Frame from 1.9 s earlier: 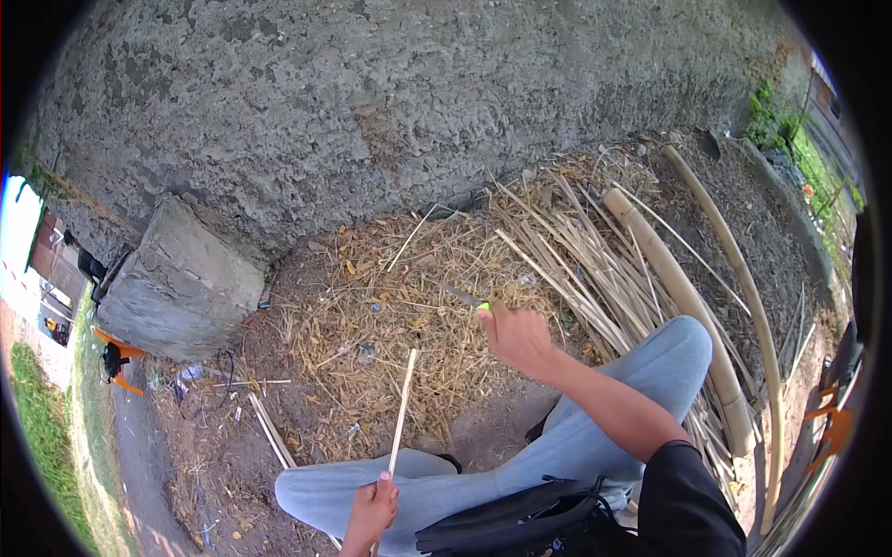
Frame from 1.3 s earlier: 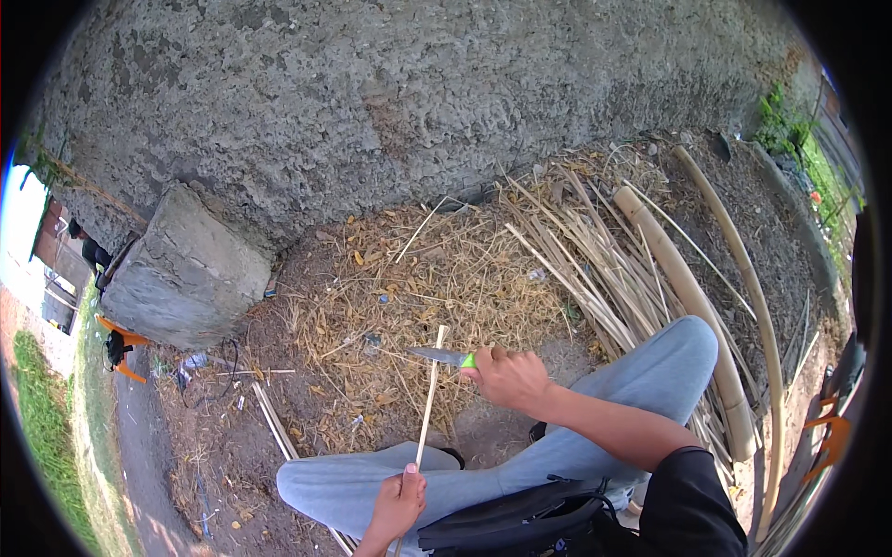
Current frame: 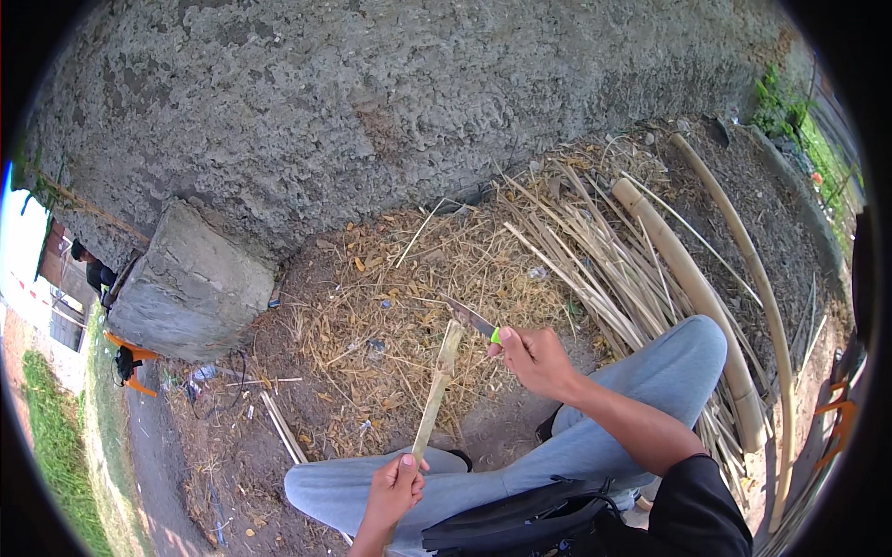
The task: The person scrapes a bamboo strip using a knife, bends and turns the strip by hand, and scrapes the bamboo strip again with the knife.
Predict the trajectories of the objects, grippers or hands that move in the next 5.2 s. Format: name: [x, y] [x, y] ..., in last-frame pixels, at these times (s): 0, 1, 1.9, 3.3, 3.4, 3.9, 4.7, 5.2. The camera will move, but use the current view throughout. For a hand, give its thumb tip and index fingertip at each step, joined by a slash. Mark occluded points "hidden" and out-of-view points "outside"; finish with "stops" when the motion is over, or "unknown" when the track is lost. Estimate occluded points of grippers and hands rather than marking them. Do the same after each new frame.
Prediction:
green-handled knife: [489, 331] [466, 369] [460, 379] [466, 374] [467, 374] [532, 259] [462, 381] [496, 291]
left hand: [410, 456]/[426, 471] [408, 450]/[422, 475] [408, 452]/[426, 482] [406, 450]/[420, 469] [407, 455]/[421, 475] [395, 472]/[409, 493] [411, 469]/[427, 493] [397, 479]/[413, 502]
right hand: [503, 332]/[496, 353] [476, 378]/[492, 369] [467, 391]/[485, 384] [475, 383]/[494, 388] [475, 384]/[494, 388] [533, 271]/[544, 298] [468, 393]/[491, 392] [499, 305]/[512, 317]

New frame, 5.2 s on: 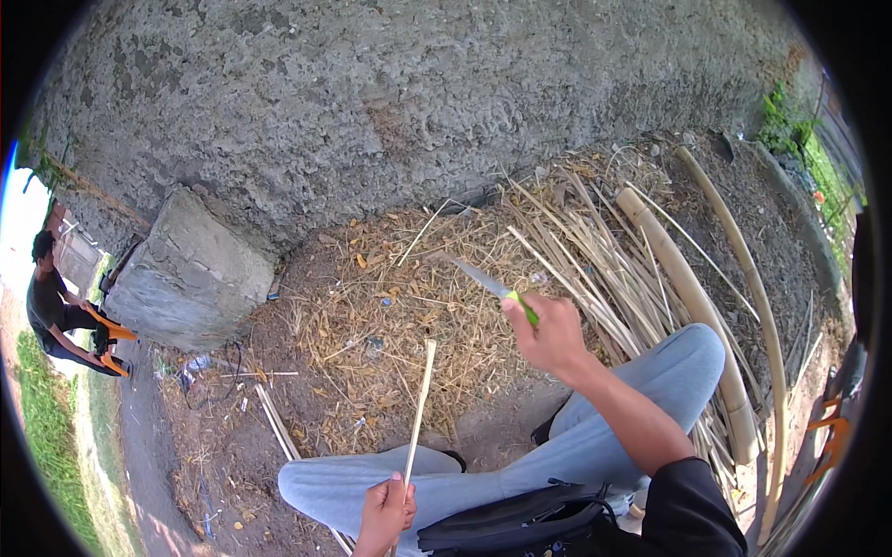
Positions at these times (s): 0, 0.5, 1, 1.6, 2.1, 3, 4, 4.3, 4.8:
green-handled knife: [503, 292] [455, 387] [496, 301] [483, 331] [494, 330] [518, 321] [617, 278] [691, 259] [729, 245]
flat bamboo strip: [413, 448] [422, 441] [411, 447] [421, 446] [402, 440] [413, 408] [487, 347] [464, 316] [492, 295]
left hand: [394, 477]/[410, 500] [404, 474]/[421, 495] [399, 486]/[403, 497] [402, 473]/[419, 499] [394, 454]/[404, 465] [400, 418]/[419, 435] [483, 324]/[471, 314] [336, 348]/[312, 330] [287, 381]/[297, 357]
right hand: [506, 306]/[518, 319] [463, 398]/[482, 394] [498, 314]/[514, 325] [487, 343]/[503, 352] [498, 339]/[512, 357] [491, 353]/[496, 357] [577, 283]/[574, 301] [669, 242]/[660, 259] [709, 231]/[705, 241]

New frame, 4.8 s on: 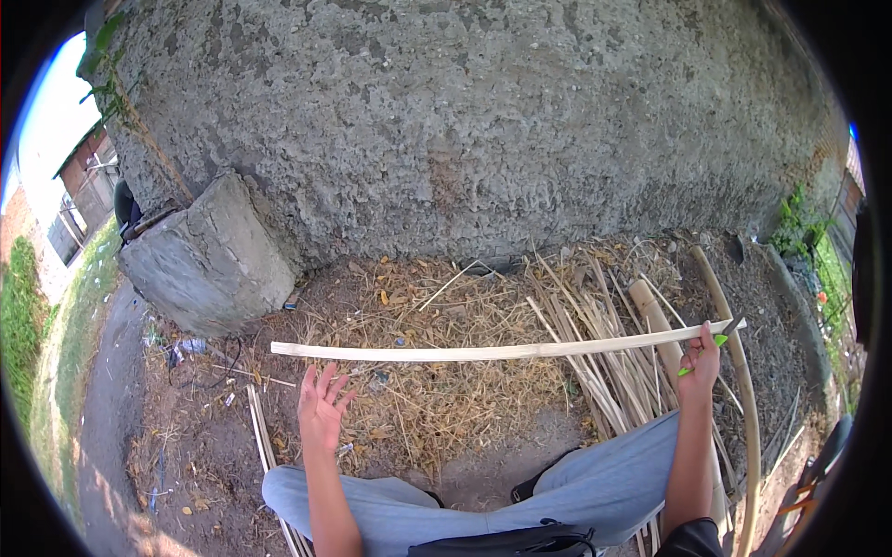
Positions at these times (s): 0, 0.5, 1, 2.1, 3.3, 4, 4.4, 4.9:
green-handled knife: [722, 336] [708, 348] [711, 355] [710, 355] [712, 252] [665, 271] [688, 281] [689, 276]
flat bamboo strip: [509, 352] [493, 378] [500, 384] [517, 389] [484, 259] [477, 276] [496, 286] [505, 307]
left hand: [304, 385]/[316, 367] [324, 391]/[322, 380] [329, 398]/[326, 385] [368, 406]/[335, 400] [256, 289]/[258, 291] [284, 292]/[292, 288] [302, 301]/[310, 298] [348, 344]/[362, 348]
right hand: [707, 323]/[702, 331] [693, 333]/[687, 340] [699, 340]/[691, 349] [695, 342]/[689, 353] [695, 243]/[686, 254] [645, 263]/[644, 273] [667, 268]/[664, 277] [672, 261]/[670, 268]

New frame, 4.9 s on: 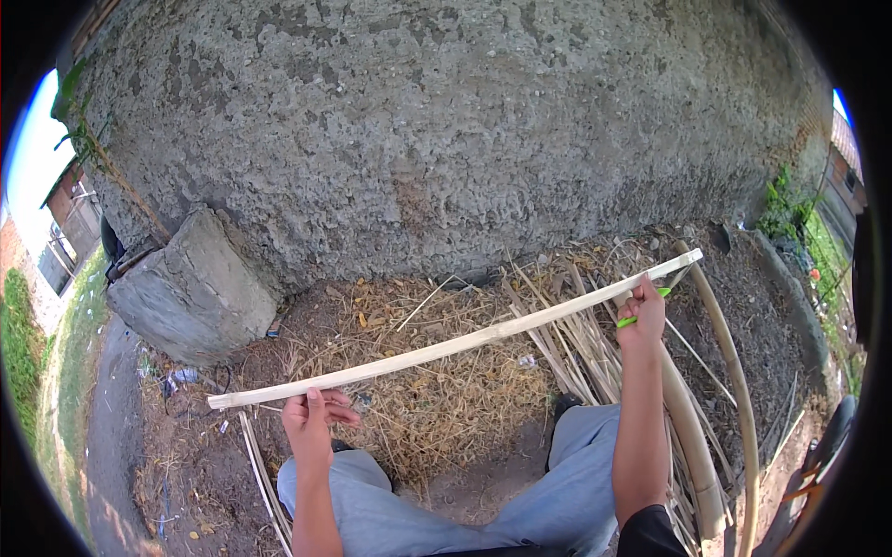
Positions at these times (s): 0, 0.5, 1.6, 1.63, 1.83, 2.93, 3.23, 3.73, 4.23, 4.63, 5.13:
green-handled knife: [665, 290] [659, 290] [646, 313] [646, 314] [644, 314] [638, 315] [637, 315] [636, 317] [631, 319] stops
flat bamboo strip: [463, 343] [467, 325] [465, 337] [465, 337] [467, 338] [470, 336] [468, 334] [457, 347] stops
left hand: [313, 387]/[328, 389] [300, 366]/[316, 367] [331, 370]/[353, 369] [330, 371]/[352, 369] [324, 370]/[349, 370] [316, 371]/[340, 372] [339, 373]/[339, 360] [335, 382]/[328, 363] [325, 371]/[323, 364] stops

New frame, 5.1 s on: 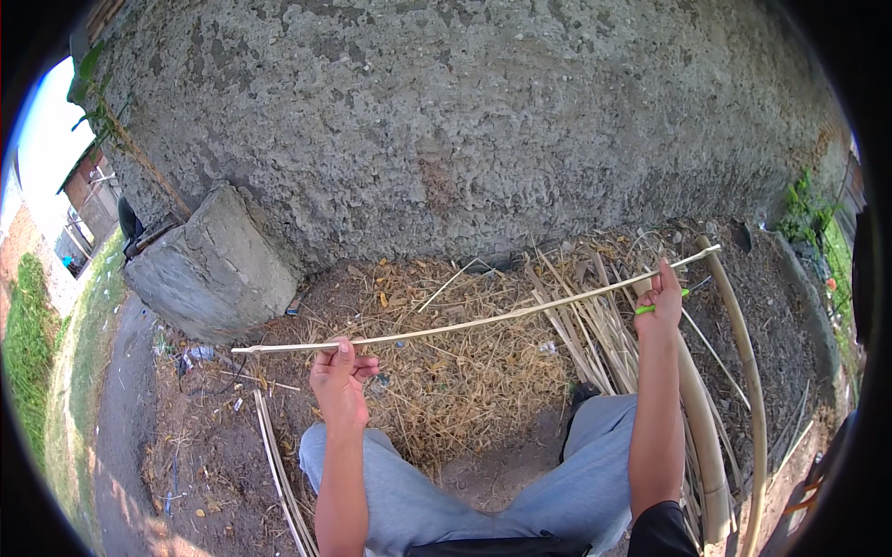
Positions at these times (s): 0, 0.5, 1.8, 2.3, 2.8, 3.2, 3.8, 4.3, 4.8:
green-handled knife: [651, 308] [658, 290] [524, 342] [526, 342] [566, 316] [647, 286] [662, 279] [615, 274] [455, 408]
flat bamboo strip: [481, 322] [465, 309] [390, 396] [388, 408] [428, 379] [477, 287] [498, 274] [493, 347] [453, 380]
left hand: [343, 343]/[344, 341] [328, 343]/[328, 330] [409, 394]/[433, 359] [427, 396]/[448, 360] [428, 385]/[419, 374] [462, 470]/[447, 469] [563, 369]/[554, 326] [431, 401]/[423, 393] [418, 442]/[434, 451]
right hand: [665, 259]/[660, 261] [643, 264]/[639, 270] [480, 355]/[474, 354] [496, 343]/[492, 356] [537, 303]/[536, 322] [632, 258]/[623, 275] [649, 251]/[641, 267] [602, 258]/[589, 274] [465, 416]/[480, 408]

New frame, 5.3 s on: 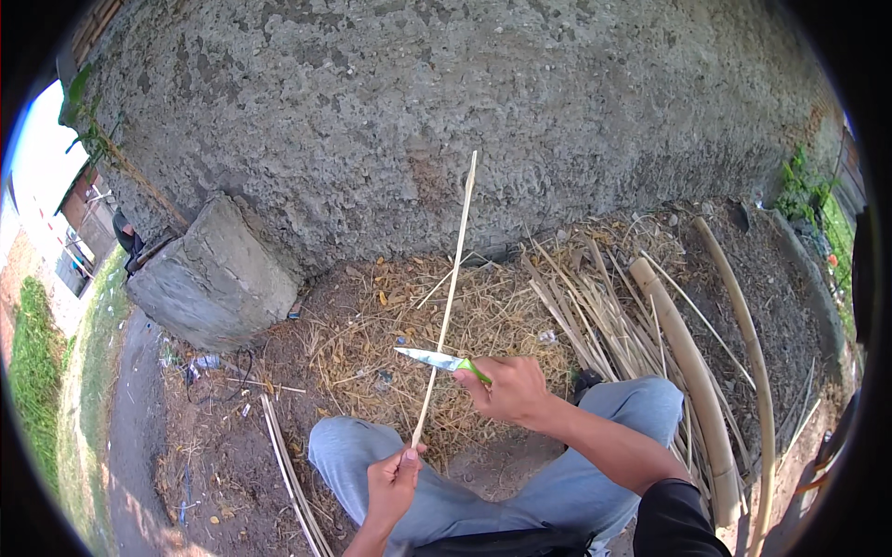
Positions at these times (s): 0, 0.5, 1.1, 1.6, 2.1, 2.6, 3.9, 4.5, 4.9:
green-handled knife: [457, 363] [449, 398] [472, 364] [477, 371] [520, 290] [479, 362] [519, 305] [445, 433] [446, 416]
flat bamboo strip: [432, 379] [442, 389] [452, 391] [460, 398] [462, 407] [455, 405] [439, 388] [450, 376] [452, 376]
left hand: [413, 451]/[425, 452] [415, 460]/[423, 458] [412, 483]/[417, 481] [417, 488]/[422, 491] [398, 518]/[404, 519] [391, 528]/[397, 530] [407, 469]/[419, 471] [415, 442]/[431, 452] [419, 445]/[431, 460]
right hand: [458, 383]/[474, 384] [456, 400]/[478, 399] [478, 363]/[497, 365] [486, 367]/[505, 371] [514, 312]/[526, 322] [493, 349]/[511, 354] [524, 330]/[530, 338] [455, 442]/[463, 433] [456, 416]/[470, 410]

